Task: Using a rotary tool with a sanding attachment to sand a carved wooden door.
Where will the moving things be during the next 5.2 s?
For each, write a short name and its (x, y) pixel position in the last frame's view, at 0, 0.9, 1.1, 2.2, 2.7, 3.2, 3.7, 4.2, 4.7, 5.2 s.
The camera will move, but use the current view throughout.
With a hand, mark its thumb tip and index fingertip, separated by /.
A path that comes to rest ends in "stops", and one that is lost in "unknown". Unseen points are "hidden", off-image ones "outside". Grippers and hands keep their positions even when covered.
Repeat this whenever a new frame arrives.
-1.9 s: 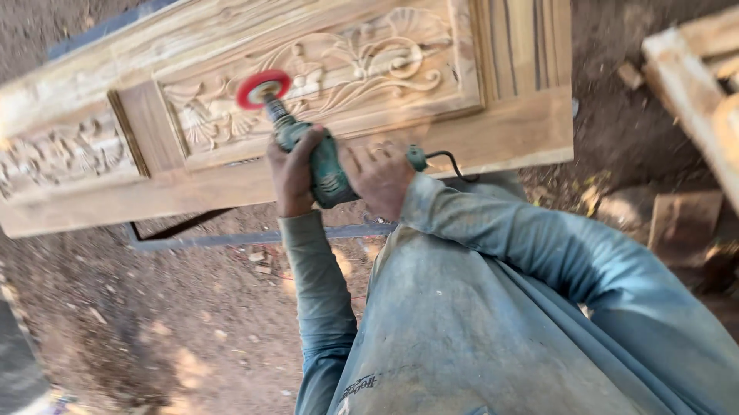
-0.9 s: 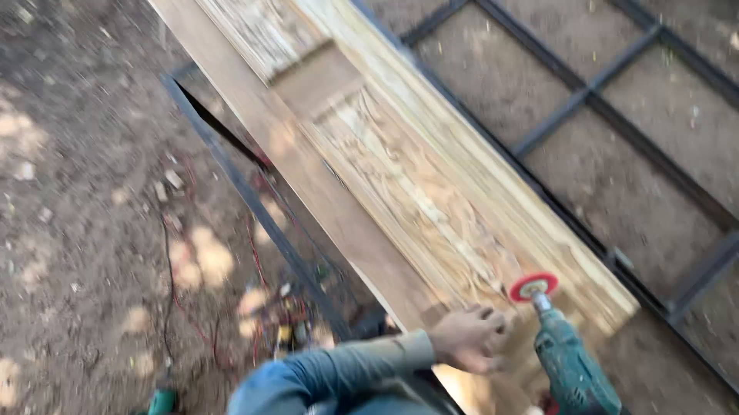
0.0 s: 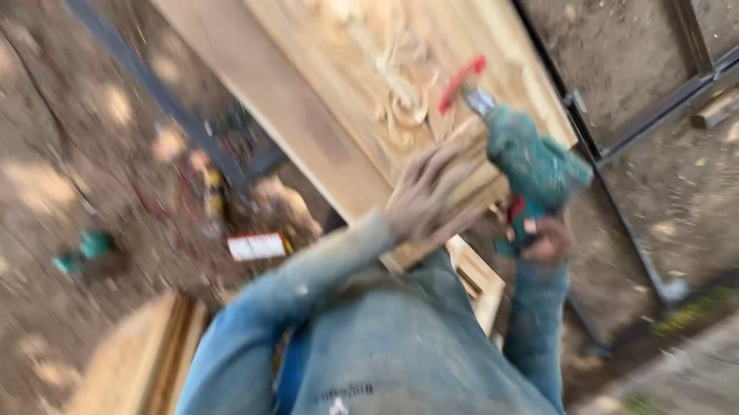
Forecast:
teal electric drill with red sanding wheel: (531, 167) (492, 46) (488, 47) (473, 107) (463, 93) (473, 89) (471, 102) (451, 102) (433, 108) (456, 130)
left hand: (476, 205)/(470, 155) (583, 20)/(547, 11) (586, 8)/outside (559, 95)/(532, 84) (539, 77)/(515, 75) (558, 73)/(535, 59) (551, 100)/(531, 91) (540, 92)/(516, 76) (521, 79)/(494, 72) (542, 118)/(519, 118)
right hand: (534, 217)/(538, 183) (560, 89)/(535, 82) (564, 82)/(547, 82) (537, 141)/(515, 136) (530, 134)/(519, 133) (536, 135)/(522, 127) (531, 158)/(516, 149) (515, 158)/(497, 145) (499, 153)/(487, 144) (521, 179)/(508, 166)

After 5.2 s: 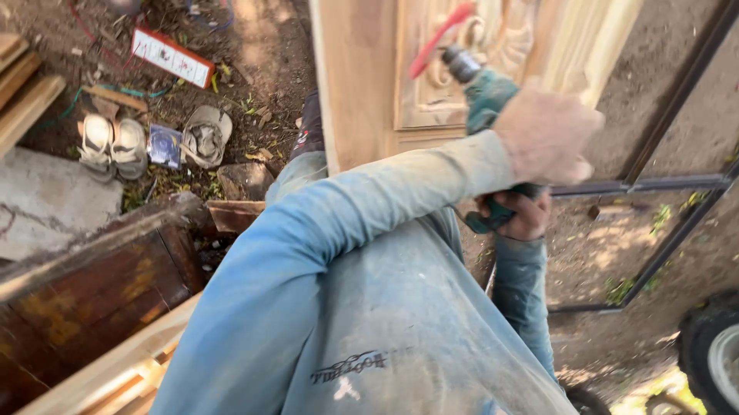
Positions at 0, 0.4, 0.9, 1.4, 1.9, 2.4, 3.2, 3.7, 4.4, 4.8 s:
teal electric drill with red sanding wheel: (494, 106) (516, 108) (493, 93) (503, 94) (508, 96) (490, 91) (502, 128) (527, 148) (529, 105) (550, 100)
left hand: (574, 158)/(556, 142) (592, 162)/(574, 140) (587, 151)/(558, 130) (598, 145)/(576, 122) (601, 147)/(581, 120) (590, 128)/(565, 106) (601, 165)/(573, 147) (568, 208)/(569, 196) (605, 158)/(596, 133) (621, 160)/(630, 133)
right hand: (508, 194)/(507, 175) (518, 191)/(522, 172) (509, 188)/(509, 169) (521, 193)/(527, 166) (522, 187)/(522, 170) (520, 180)/(520, 162) (533, 209)/(527, 194) (513, 220)/(519, 198) (534, 186)/(540, 170) (538, 180)/(540, 168)

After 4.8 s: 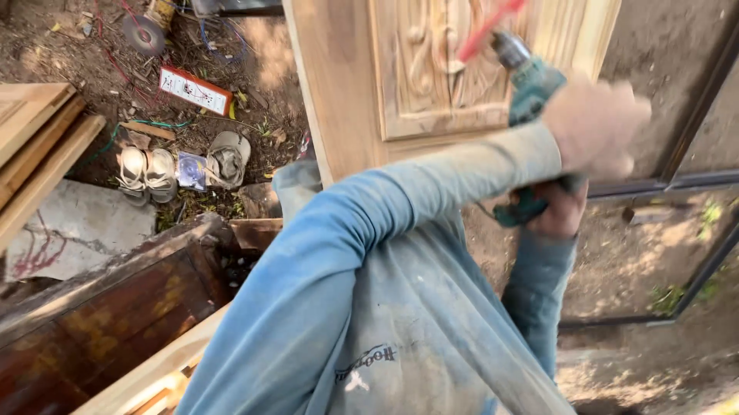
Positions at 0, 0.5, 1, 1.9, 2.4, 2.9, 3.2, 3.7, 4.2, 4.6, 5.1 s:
teal electric drill with red sanding wheel: (537, 98) (540, 136) (568, 171) (484, 69) (486, 56) (456, 63) (448, 69) (432, 69) (438, 31) (411, 93) (351, 212)
left hand: (617, 152)/(624, 124) (585, 205)/(593, 186) (581, 256)/(591, 248) (500, 147)/(507, 132) (516, 146)/(505, 120) (457, 156)/(459, 135) (433, 166)/(445, 145) (414, 160)/(426, 137) (430, 138)/(434, 107) (377, 186)/(381, 157) (299, 326)/(331, 294)
right hand: (533, 179)/(534, 167) (533, 215)/(540, 185) (518, 253)/(528, 226) (455, 157)/(450, 139) (456, 162)/(449, 156) (406, 157)/(404, 137) (387, 149)/(389, 131) (367, 149)/(369, 135) (369, 126)/(369, 105) (333, 161)/(336, 147) (260, 284)/(258, 276)

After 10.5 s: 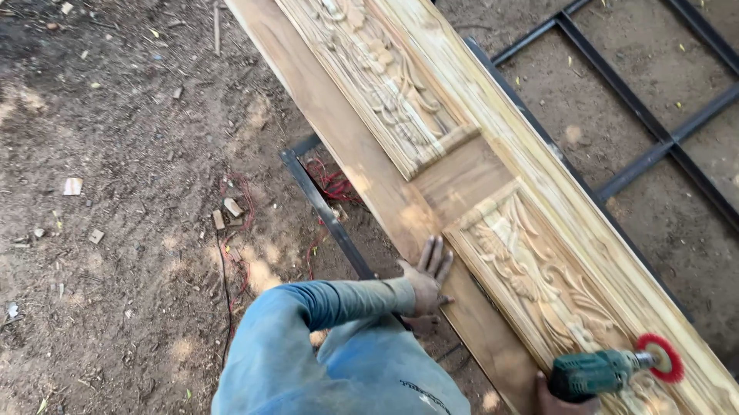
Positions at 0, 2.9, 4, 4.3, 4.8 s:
left hand: (455, 302)/(450, 252) (493, 346)/(477, 352) outside outside outside
right hand: (542, 376)/(582, 388) (538, 363)/(527, 343) outside outside/(532, 373) outside/(576, 408)

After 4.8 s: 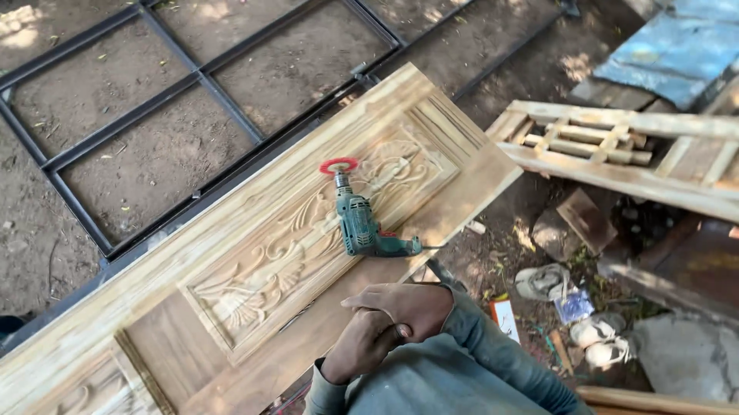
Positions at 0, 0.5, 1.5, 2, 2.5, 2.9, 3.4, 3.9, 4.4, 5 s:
teal electric drill with red sanding wheel: (357, 221) (357, 221) (392, 173) (365, 177) (373, 180) (349, 175) (345, 174) (360, 184) (359, 181) (367, 175)
left hand: (405, 333)/(399, 337) (356, 291)/(359, 291) (408, 213)/(380, 160) (399, 204)/(397, 190) (389, 208)/(391, 188) (375, 208)/(377, 187) (372, 202)/(376, 178) (389, 201)/(384, 183) (385, 194)/(383, 174) (396, 188)/(393, 165)
right hand: (398, 337)/(343, 303) (375, 255)/(388, 209) (410, 221)/(407, 211) (381, 238)/(396, 213) (395, 253)/(402, 240) (362, 238)/(373, 220) (365, 235)/(367, 224) (384, 236)/(404, 210) (389, 235)/(403, 203) (392, 219)/(410, 190)

